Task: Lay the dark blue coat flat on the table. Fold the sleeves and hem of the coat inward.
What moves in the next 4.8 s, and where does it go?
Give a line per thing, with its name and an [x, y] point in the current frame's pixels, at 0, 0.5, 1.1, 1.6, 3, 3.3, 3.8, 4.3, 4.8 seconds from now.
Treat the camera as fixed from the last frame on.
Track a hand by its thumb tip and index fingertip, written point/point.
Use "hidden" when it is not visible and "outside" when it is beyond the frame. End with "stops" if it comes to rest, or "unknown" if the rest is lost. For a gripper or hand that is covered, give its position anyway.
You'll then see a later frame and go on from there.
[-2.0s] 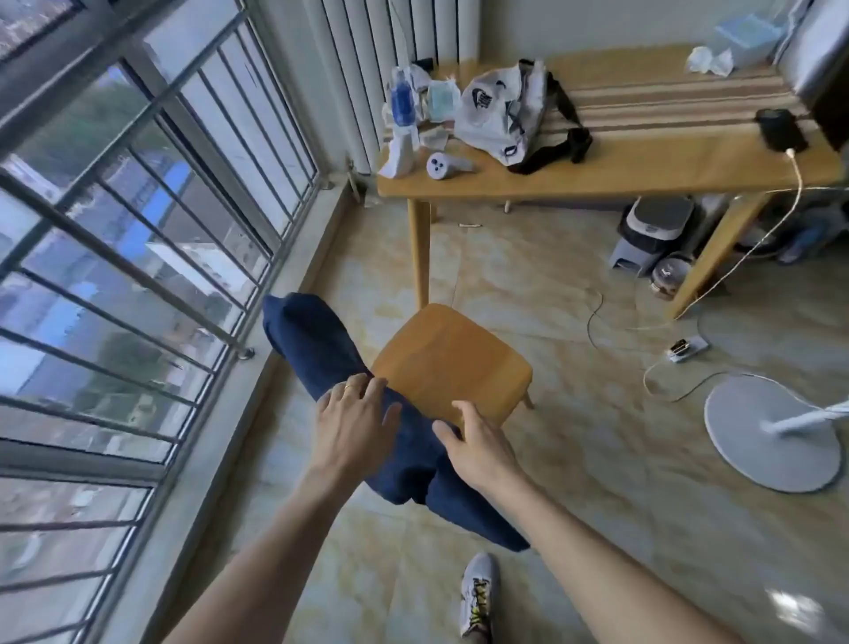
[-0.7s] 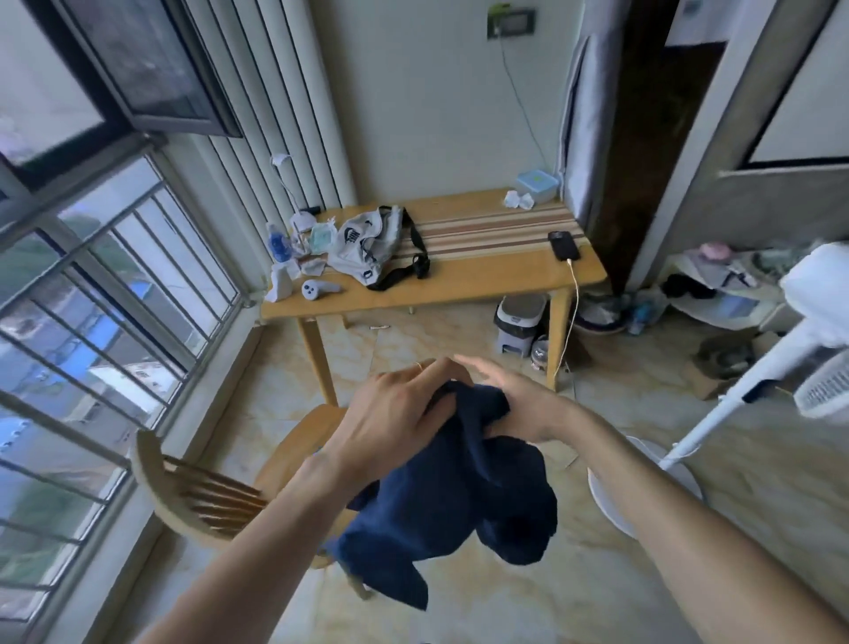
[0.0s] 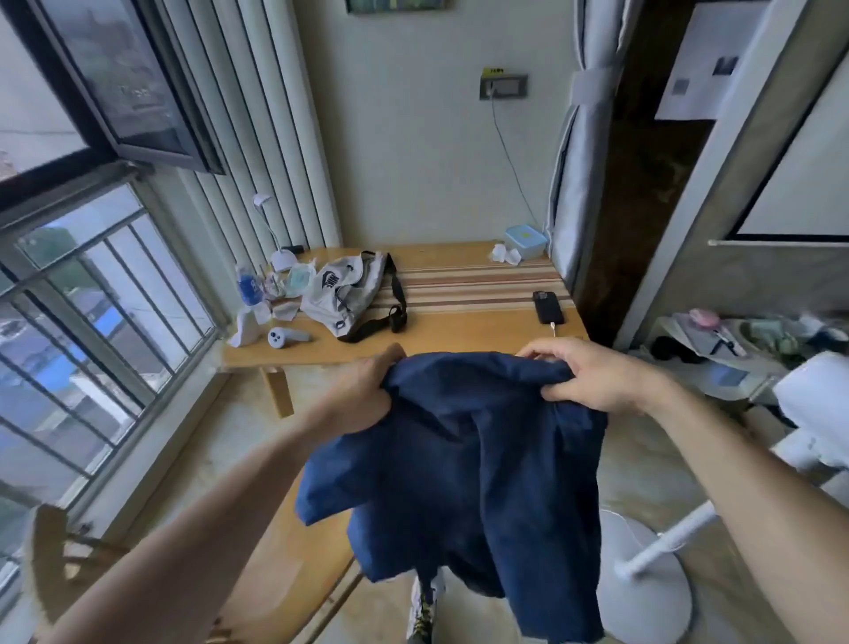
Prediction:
dark blue coat: [467, 471] [452, 299] [435, 148] [445, 280] [437, 252] [439, 268] [438, 251] [444, 288] [445, 295]
left hand: [373, 394]/[398, 377] [383, 261]/[388, 257] [373, 94]/[381, 81] [395, 290]/[407, 280] [411, 234]/[402, 224] [415, 273]/[401, 275] [388, 258]/[389, 257] [399, 334]/[398, 327] [389, 334]/[388, 331]
right hand: [539, 396]/[515, 376] [506, 249]/[499, 234] [522, 93]/[514, 86] [506, 296]/[502, 287] [469, 238]/[478, 225] [480, 263]/[492, 248] [516, 278]/[506, 269] [498, 327]/[519, 321] [520, 333]/[513, 323]

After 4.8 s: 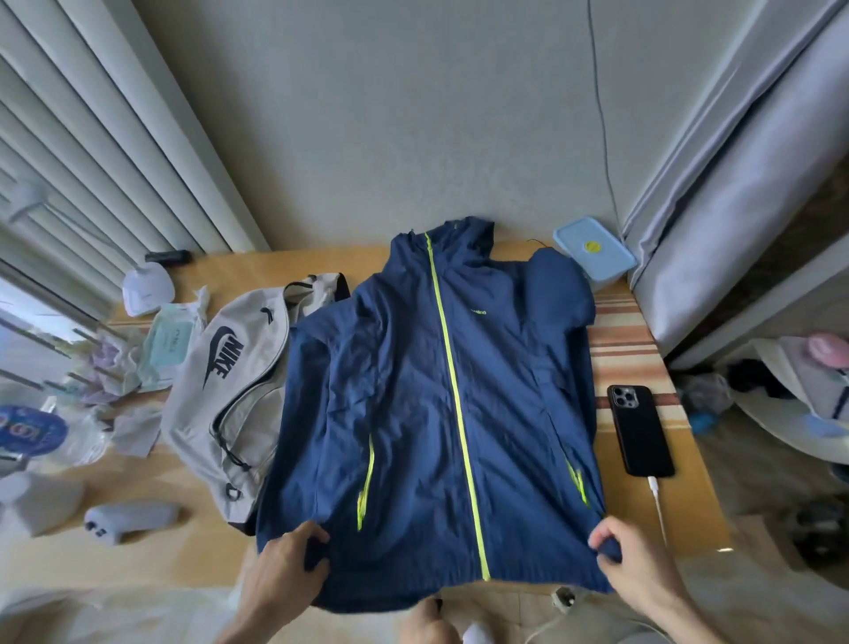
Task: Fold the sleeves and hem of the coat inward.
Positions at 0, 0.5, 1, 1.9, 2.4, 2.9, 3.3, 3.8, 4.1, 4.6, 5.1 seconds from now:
dark blue coat: [444, 425] [436, 361] [438, 330] [451, 373] [451, 380] [444, 379] [445, 355] [434, 389] [437, 380] [432, 382] [431, 375]
left hand: [324, 564]/[325, 542] [383, 285]/[372, 282] [408, 232]/[412, 234] [395, 311]/[375, 285] [360, 307]/[355, 291] [472, 391]/[467, 362] [400, 330]/[411, 329] [417, 333]/[380, 304] [384, 305]/[393, 292] [350, 331]/[363, 324] [348, 289]/[361, 277]
right hand: [607, 564]/[596, 550] [470, 299]/[478, 306] [463, 234]/[467, 231] [559, 339]/[589, 333] [585, 366]/[591, 358] [803, 327]/[809, 326] [484, 284]/[469, 247] [506, 357]/[502, 316] [539, 308]/[525, 301] [565, 355]/[547, 348] [581, 309]/[569, 297]

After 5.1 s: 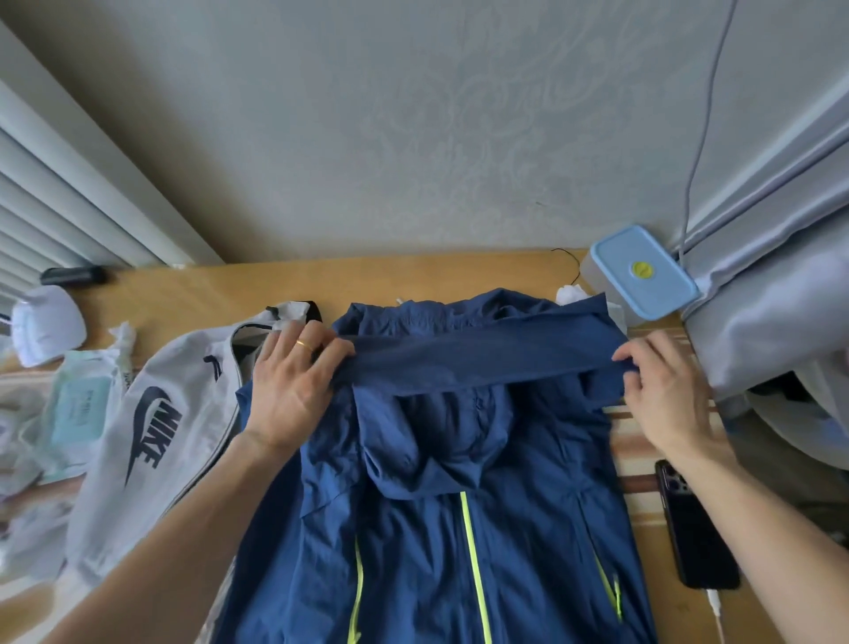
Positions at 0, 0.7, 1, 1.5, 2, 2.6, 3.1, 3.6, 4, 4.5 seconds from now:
dark blue coat: [438, 478] [449, 526] [489, 560] [477, 548] [505, 575] [523, 512] [505, 500] [509, 491] [500, 507] [500, 541]
left hand: [318, 362]/[336, 343] [368, 593]/[347, 536] [337, 626]/[303, 577] outside outside [361, 453]/[391, 406] [315, 385]/[337, 377] [368, 334]/[360, 323] [407, 453]/[401, 408] outside/[401, 611]
right hand: [640, 379]/[624, 362] [599, 590]/[625, 578] outside [477, 608]/[481, 550] [442, 509]/[448, 470] [677, 417]/[627, 418] [609, 494]/[613, 485] [684, 374]/[700, 352] [572, 434]/[581, 397] outside/[601, 630]

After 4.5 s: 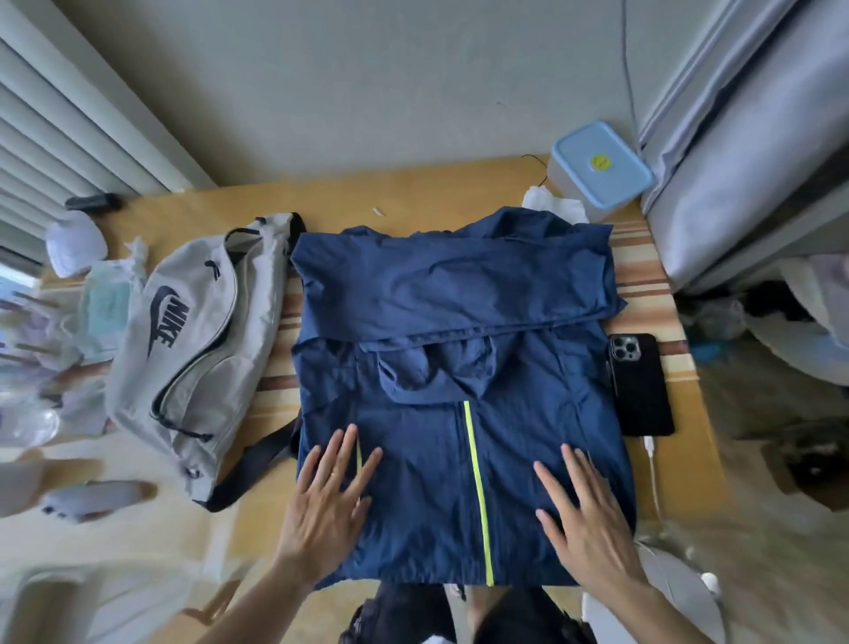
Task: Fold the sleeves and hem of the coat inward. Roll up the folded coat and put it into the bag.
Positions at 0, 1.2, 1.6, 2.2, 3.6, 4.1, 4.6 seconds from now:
dark blue coat: [458, 398] [457, 429] [466, 327] [463, 314] [550, 298] [521, 324] [432, 417]
left hand: [364, 498]/[372, 450] [267, 481]/[275, 487] [310, 280]/[313, 276] [312, 325]/[312, 333] [513, 318]/[510, 280] [455, 353]/[456, 322] [351, 435]/[362, 422]
right hand: [542, 511]/[544, 467] [682, 431]/[674, 431] [589, 232]/[595, 237] [623, 244]/[628, 241] [544, 321]/[550, 288] [481, 363]/[474, 331] [474, 443]/[476, 447]

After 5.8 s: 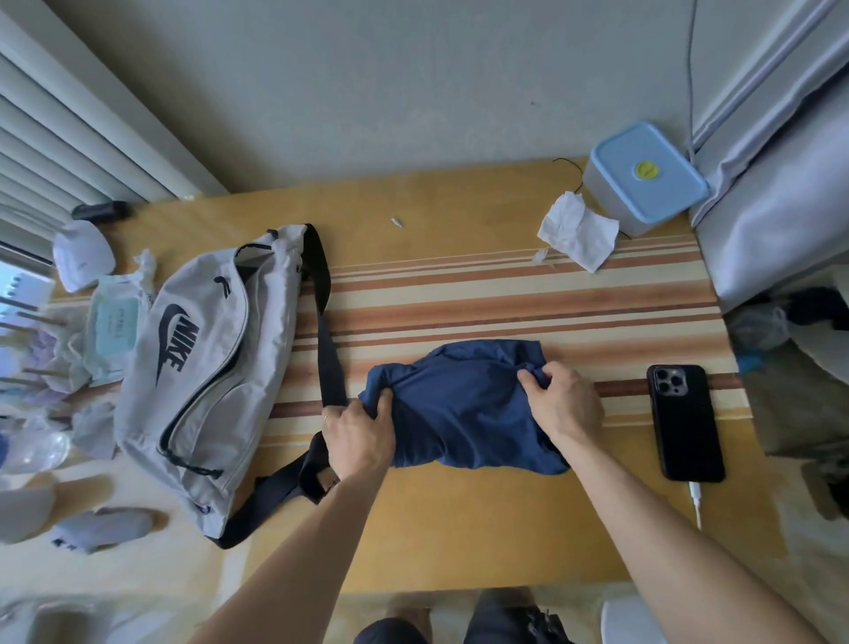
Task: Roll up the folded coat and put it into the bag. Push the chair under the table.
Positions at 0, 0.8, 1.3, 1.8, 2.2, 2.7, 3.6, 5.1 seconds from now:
dark blue coat: [464, 408] [544, 398] [533, 400] [327, 347] [242, 349] [171, 365] hidden hidden
light grey Nike waist bag: [212, 369] [212, 369] [212, 369] [212, 369] [202, 360] [158, 352] [193, 362] [171, 370]
left hand: [382, 388]/[368, 416] [543, 422]/[535, 378] [531, 419]/[498, 406] [291, 335]/[296, 332] [155, 395]/[170, 377] [91, 411]/[103, 360] [153, 486]/[151, 459] [146, 480]/[138, 487]
right hand: [529, 364]/[542, 385] [564, 375]/[585, 348] [549, 401]/[545, 367] [342, 350]/[371, 309] [251, 331]/[265, 306] [140, 373]/[174, 329] [177, 445]/[192, 451] [199, 378]/[234, 350]

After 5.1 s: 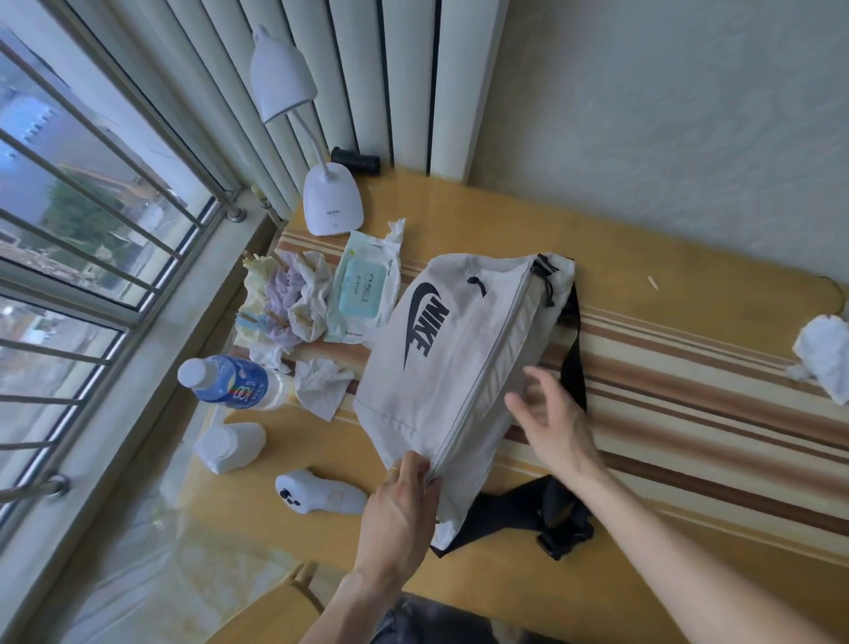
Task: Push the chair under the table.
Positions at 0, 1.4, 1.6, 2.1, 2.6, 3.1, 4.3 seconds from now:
light grey Nike waist bag: [458, 369] hidden hidden [355, 557] stops
wooden chair: [272, 617] [272, 617] [272, 617] [272, 617] [272, 617] outside outside

